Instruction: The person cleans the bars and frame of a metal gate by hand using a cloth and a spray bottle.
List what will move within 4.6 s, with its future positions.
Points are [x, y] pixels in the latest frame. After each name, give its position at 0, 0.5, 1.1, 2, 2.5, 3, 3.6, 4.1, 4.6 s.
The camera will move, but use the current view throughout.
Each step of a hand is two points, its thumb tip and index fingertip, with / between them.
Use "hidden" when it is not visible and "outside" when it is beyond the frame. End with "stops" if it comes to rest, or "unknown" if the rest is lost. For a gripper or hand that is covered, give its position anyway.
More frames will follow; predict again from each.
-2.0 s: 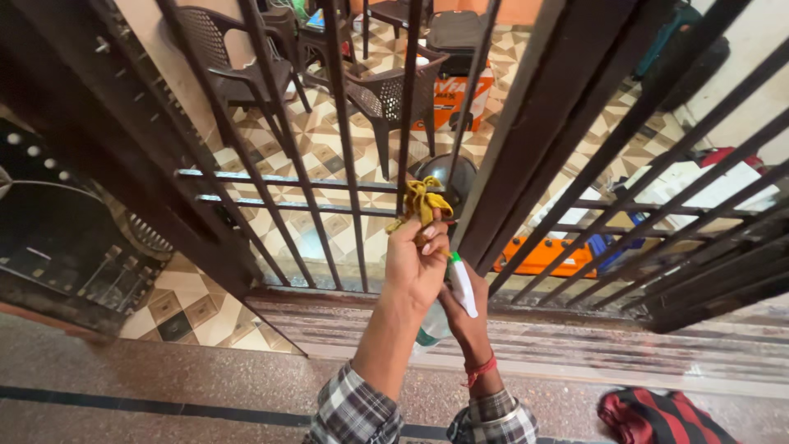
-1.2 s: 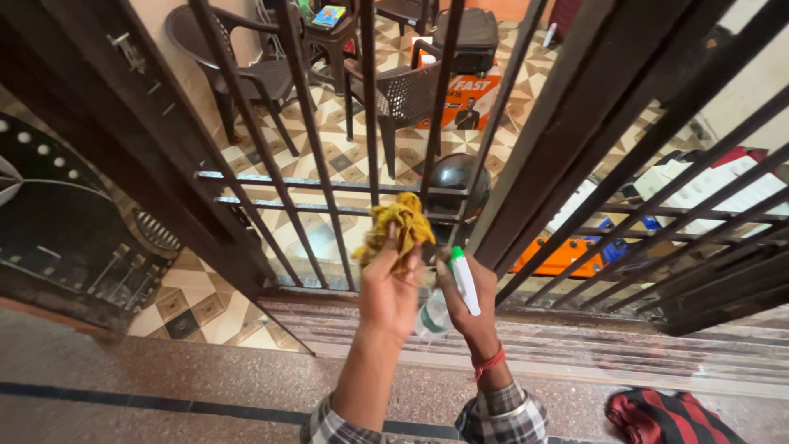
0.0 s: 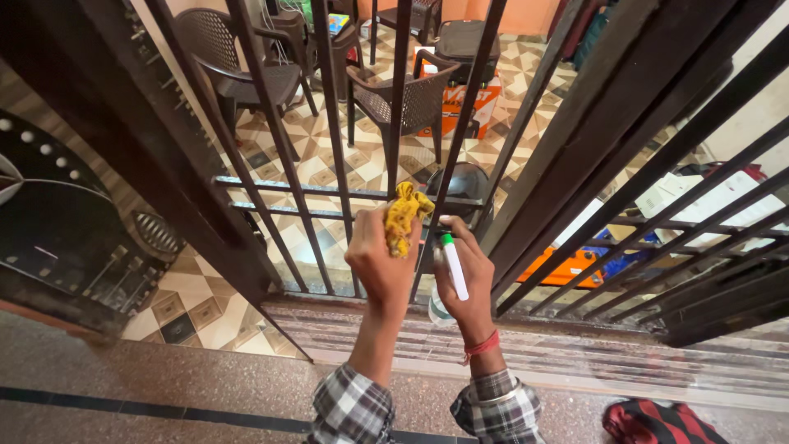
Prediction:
yellow cloth: [404, 216] [422, 203] [423, 200] [410, 224] [421, 215] [417, 217] [398, 229] [359, 220] [382, 217]
left hand: [414, 217]/[392, 210] [430, 203]/[413, 205] [431, 204]/[412, 189] [419, 222]/[401, 206] [424, 219]/[426, 219] [414, 215]/[418, 219] [380, 229]/[392, 225] [367, 219]/[349, 207] [394, 221]/[378, 194]

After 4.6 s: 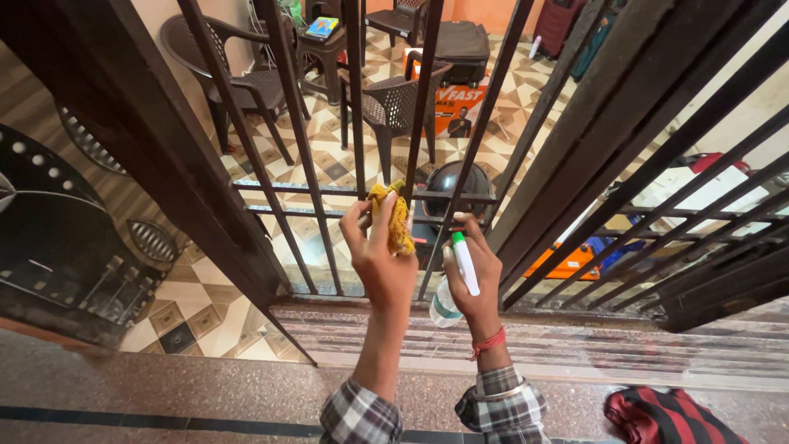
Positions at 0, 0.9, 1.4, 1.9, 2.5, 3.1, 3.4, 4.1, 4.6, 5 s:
yellow cloth: [393, 216] [383, 213] [372, 196] [379, 193] [380, 199] [380, 217] [383, 225] [380, 220] [324, 220] [333, 210]
left hand: [404, 220]/[390, 193] [396, 214]/[381, 193] [387, 197]/[377, 188] [384, 199]/[376, 178] [390, 205]/[375, 186] [390, 222]/[380, 210] [390, 221]/[388, 216] [378, 212]/[382, 211] [345, 212]/[323, 209] [344, 210]/[328, 199]

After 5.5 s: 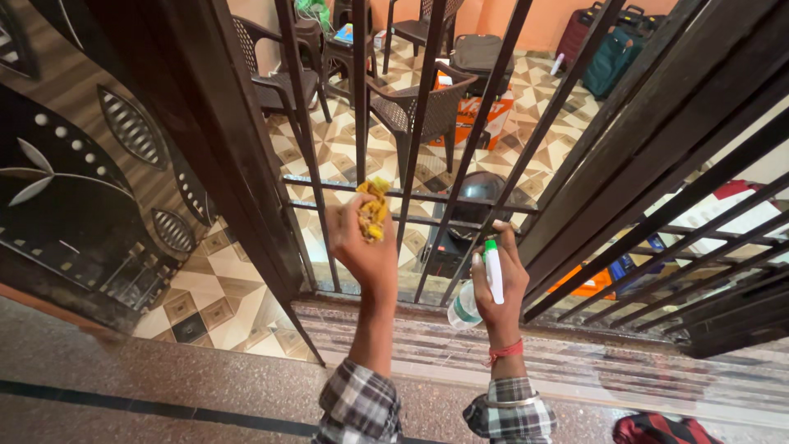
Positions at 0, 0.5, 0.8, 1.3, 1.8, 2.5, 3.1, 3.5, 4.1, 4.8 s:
yellow cloth: [374, 208] [373, 196] [368, 194] [363, 200] [368, 214] [370, 214] [379, 218] [376, 217] [346, 211] [340, 217]
left hand: [382, 208]/[369, 199] [393, 190]/[377, 191] [379, 194]/[359, 191] [376, 192]/[355, 192] [384, 202]/[365, 205] [364, 208]/[365, 207] [383, 209]/[388, 206] [375, 214]/[377, 207] [362, 202]/[344, 199] [360, 206]/[347, 198]

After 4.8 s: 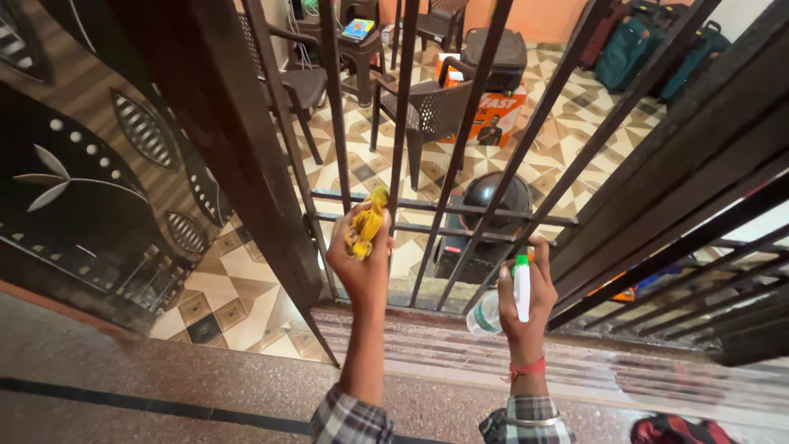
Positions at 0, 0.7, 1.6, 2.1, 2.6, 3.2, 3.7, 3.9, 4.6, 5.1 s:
yellow cloth: [366, 224] [364, 215] [371, 222] [369, 222] [379, 227] [382, 225] [364, 232] [363, 233] [347, 244] [339, 227]
left hand: [387, 214]/[373, 205] [375, 203]/[363, 195] [379, 214]/[375, 194] [383, 226]/[360, 194] [381, 231]/[380, 201] [383, 233]/[382, 201] [364, 224]/[367, 215] [350, 225]/[356, 214] [347, 239]/[349, 228] [355, 224]/[340, 208]

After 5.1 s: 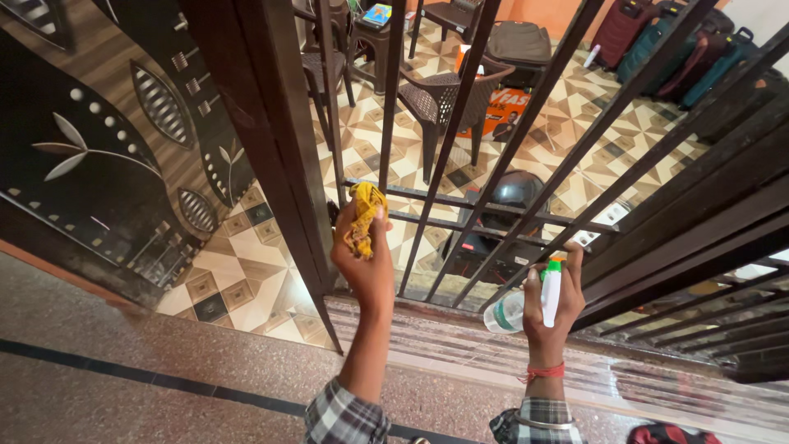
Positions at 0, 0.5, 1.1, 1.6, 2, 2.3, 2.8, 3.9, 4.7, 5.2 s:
yellow cloth: [362, 217] [360, 207] [350, 195] [348, 194] [349, 212] [347, 206] [350, 208] [354, 221] [350, 222] [357, 231]
left hand: [380, 215]/[364, 197] [362, 212]/[348, 187] [367, 188]/[352, 181] [369, 187]/[360, 185] [358, 202]/[353, 200] [354, 201]/[354, 199] [355, 200]/[356, 195] [362, 221]/[345, 204] [370, 217]/[354, 223] [371, 224]/[368, 224]

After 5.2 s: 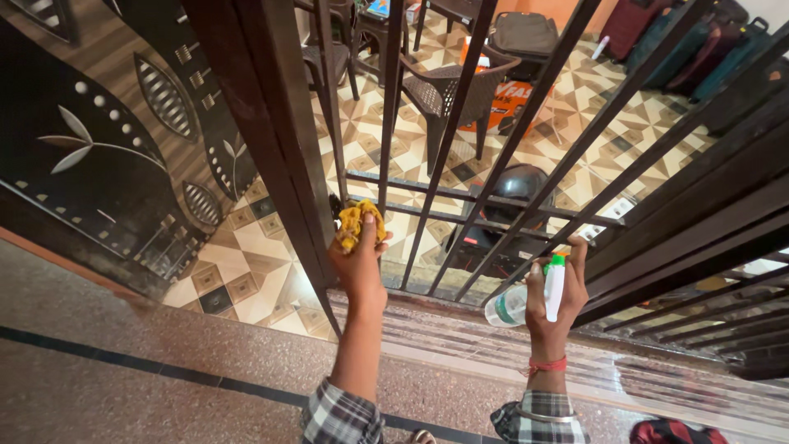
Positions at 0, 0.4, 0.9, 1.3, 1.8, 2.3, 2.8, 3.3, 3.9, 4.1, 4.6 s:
yellow cloth: [357, 224] [355, 226] [356, 226] [352, 218] [354, 215] [397, 236] [385, 241] [395, 235] [369, 215] [373, 198] [387, 198]
left hand: [371, 218]/[368, 218] [362, 224]/[358, 215] [367, 219]/[369, 215] [370, 211]/[357, 211] [372, 207]/[363, 205] [411, 232]/[397, 219] [393, 244]/[393, 224] [386, 256]/[391, 211] [376, 237]/[356, 199] [390, 213]/[341, 196] [395, 220]/[379, 202]

